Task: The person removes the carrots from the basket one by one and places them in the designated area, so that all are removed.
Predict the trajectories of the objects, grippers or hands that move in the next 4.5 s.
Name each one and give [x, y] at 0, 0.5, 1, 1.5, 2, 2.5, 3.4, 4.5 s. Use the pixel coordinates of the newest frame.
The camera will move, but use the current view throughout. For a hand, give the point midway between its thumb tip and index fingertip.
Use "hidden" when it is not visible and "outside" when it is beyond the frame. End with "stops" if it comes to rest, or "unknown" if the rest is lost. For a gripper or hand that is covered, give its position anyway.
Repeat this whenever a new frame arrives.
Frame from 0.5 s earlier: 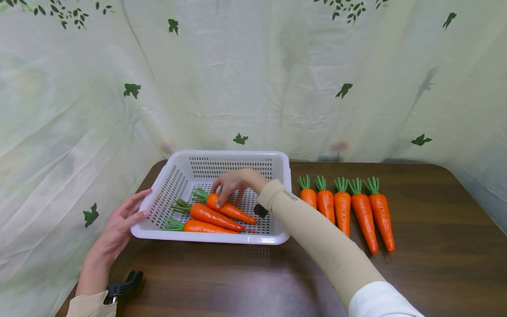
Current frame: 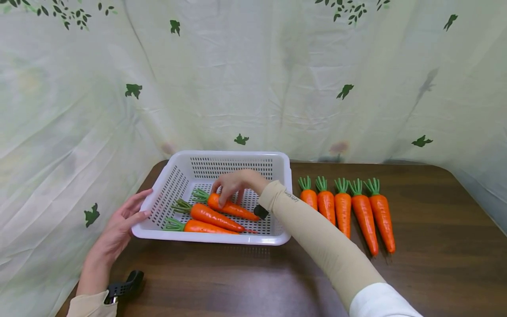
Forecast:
orange toy carrot with green top: [230, 208] [221, 196] [214, 187] [212, 180] [214, 178] [223, 171] [257, 176] [308, 199]
right hand: [209, 201] [200, 189] [195, 177] [194, 170] [196, 167] [208, 154] [243, 159] [295, 180]

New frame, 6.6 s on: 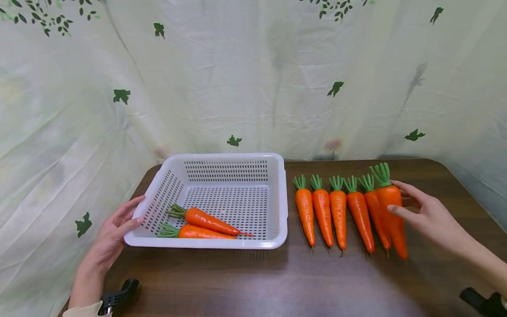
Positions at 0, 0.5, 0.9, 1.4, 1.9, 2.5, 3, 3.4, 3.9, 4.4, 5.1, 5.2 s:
right hand: [380, 194] [390, 196] [391, 196] [388, 198] [386, 199] [389, 198] [386, 191] [367, 194] [341, 201] [319, 203] [283, 199] [278, 199]

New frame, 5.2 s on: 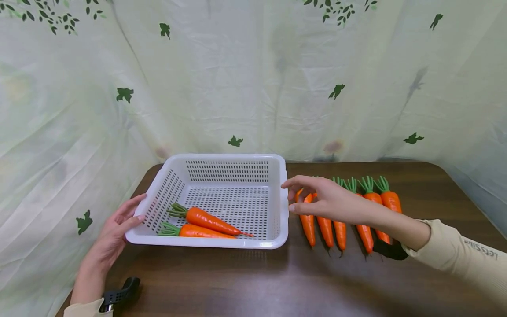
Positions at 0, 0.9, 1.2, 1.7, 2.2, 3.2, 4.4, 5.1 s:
orange toy carrot with long thin root: [210, 221] [210, 221] [210, 221] [210, 221] [210, 221] [211, 223] [210, 218] [201, 201]
right hand: [279, 199] [229, 184] [217, 180] [200, 186] [192, 200] [190, 216] [190, 214] [181, 194]

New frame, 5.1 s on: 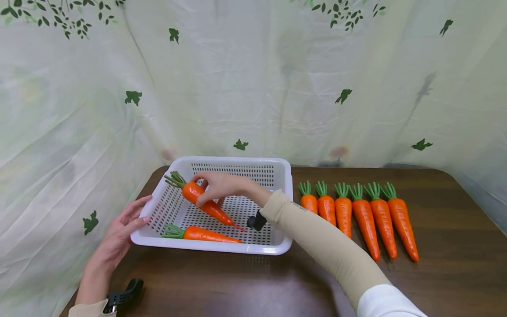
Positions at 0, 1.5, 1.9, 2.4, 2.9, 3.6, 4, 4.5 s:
orange toy carrot with long thin root: [206, 203] [236, 183] [260, 188] [286, 200] [313, 211] [353, 222] [379, 223] [404, 219]
right hand: [186, 196] [223, 165] [247, 169] [272, 181] [299, 193] [338, 203] [365, 202] [391, 197]

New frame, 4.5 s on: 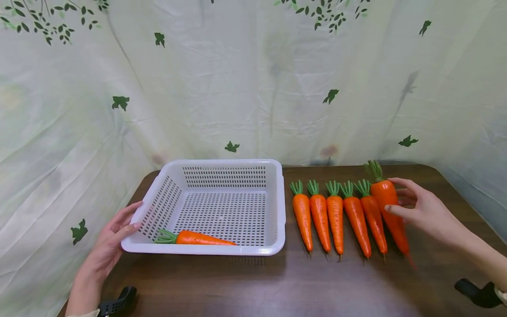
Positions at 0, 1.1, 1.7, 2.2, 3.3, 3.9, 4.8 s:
orange toy carrot with long thin root: [391, 214] [417, 214] [411, 215] [410, 215] [396, 213] stops
right hand: [378, 193] [405, 198] [398, 202] [398, 201] [371, 195] [333, 202] [287, 207]

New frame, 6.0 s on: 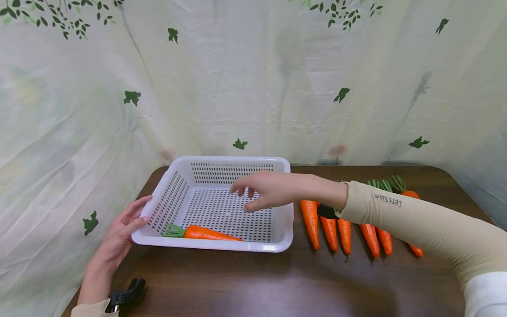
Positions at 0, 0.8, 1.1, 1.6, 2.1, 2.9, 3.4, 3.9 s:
orange toy carrot with green top: [208, 233] [208, 233] [208, 233] [208, 235] [208, 234] [205, 226] [202, 209] [208, 199]
right hand: [230, 203] [199, 215] [194, 218] [192, 232] [191, 233] [183, 219] [183, 201] [191, 186]

